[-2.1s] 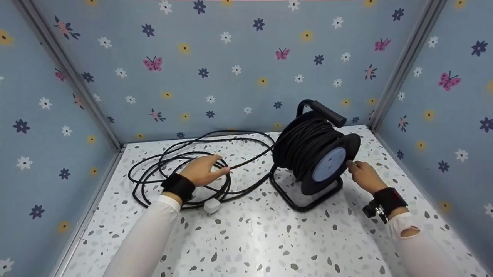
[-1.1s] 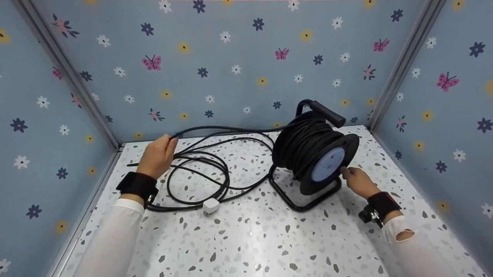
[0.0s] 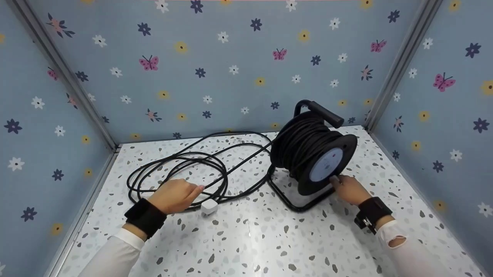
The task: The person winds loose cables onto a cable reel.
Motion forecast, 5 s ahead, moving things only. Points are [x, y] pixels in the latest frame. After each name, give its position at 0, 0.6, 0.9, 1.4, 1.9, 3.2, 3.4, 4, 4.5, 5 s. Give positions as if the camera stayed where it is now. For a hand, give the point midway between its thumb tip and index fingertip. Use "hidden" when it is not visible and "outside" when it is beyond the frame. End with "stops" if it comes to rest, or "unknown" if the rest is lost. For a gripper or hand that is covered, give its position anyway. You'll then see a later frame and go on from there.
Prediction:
left hand: [190, 189] [222, 186] [237, 177] [257, 164] [256, 155] [205, 177] [191, 154] [174, 96] [155, 156] [181, 199]
right hand: [324, 177] [308, 186] [302, 192] [301, 186] stops

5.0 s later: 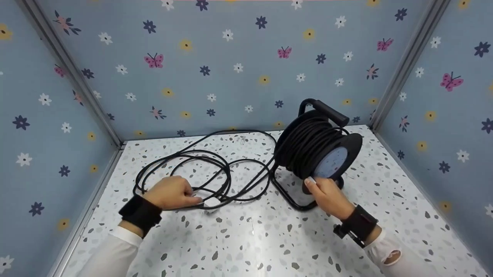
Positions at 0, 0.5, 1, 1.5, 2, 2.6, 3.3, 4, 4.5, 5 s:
left hand: [186, 196] [209, 210] [220, 193] [231, 185] [243, 173] [259, 168] [208, 153] [210, 150] [245, 183] [260, 174]
right hand: [306, 182] [314, 168] [332, 148] [349, 142] [353, 142] [354, 150] [350, 157] [346, 161] [338, 170] [326, 182]

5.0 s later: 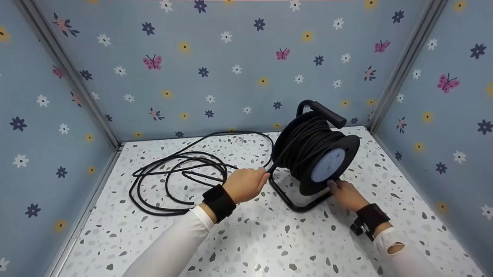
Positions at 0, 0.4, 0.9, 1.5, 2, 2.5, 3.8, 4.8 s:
left hand: [258, 175] [260, 169] [214, 175] [183, 152] [186, 160] [201, 180] [266, 160] [211, 158]
right hand: [323, 183] [316, 182] [315, 179] [315, 178] [314, 184] [306, 192] [319, 158] [333, 146]

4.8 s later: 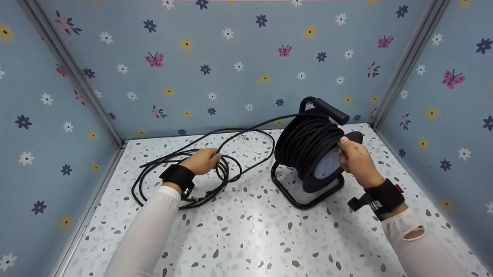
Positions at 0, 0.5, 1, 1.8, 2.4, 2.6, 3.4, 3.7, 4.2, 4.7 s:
black cable with white plug: [196, 169] [192, 163] [193, 156] [195, 170] [196, 170] [196, 169] [199, 169] [197, 165] [192, 150] [199, 158]
left hand: [213, 156] [203, 126] [201, 121] [227, 173] [245, 173] [250, 171] [244, 183] [230, 163] [201, 98] [200, 154]
right hand: [336, 142] [337, 143] [336, 143] [345, 138] [352, 138] [354, 141] stops

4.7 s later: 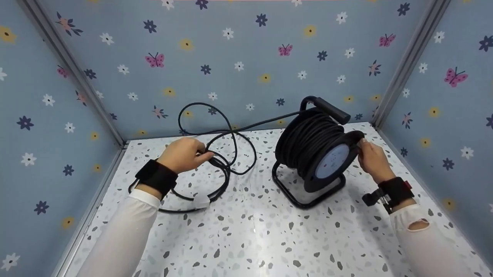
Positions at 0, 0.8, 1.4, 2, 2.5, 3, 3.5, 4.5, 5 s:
black cable with white plug: [200, 158] [200, 161] [200, 163] [193, 153] [196, 168] [199, 174] [199, 171] [203, 163] [199, 181]
left hand: [201, 154] [208, 165] [217, 181] [184, 96] [210, 179] [235, 192] [248, 179] [199, 125] [219, 173]

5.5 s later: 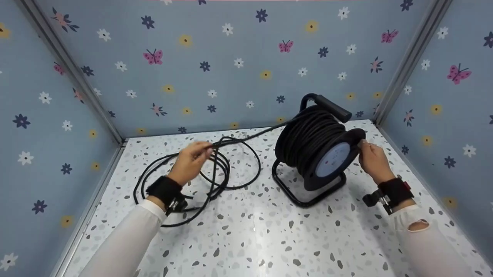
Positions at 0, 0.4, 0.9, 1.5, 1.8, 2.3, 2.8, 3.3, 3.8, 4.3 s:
black cable with white plug: [197, 175] [189, 159] [190, 171] [186, 179] [186, 181] [185, 181] [186, 183] [185, 184] [187, 183] [190, 167]
left hand: [208, 145] [181, 83] [201, 142] [204, 192] [224, 190] [243, 180] [255, 172] [267, 154] [214, 155] [193, 116]
right hand: [356, 145] [356, 144] [356, 145] [355, 148] [345, 161] [324, 178] [314, 184] [306, 187] stops

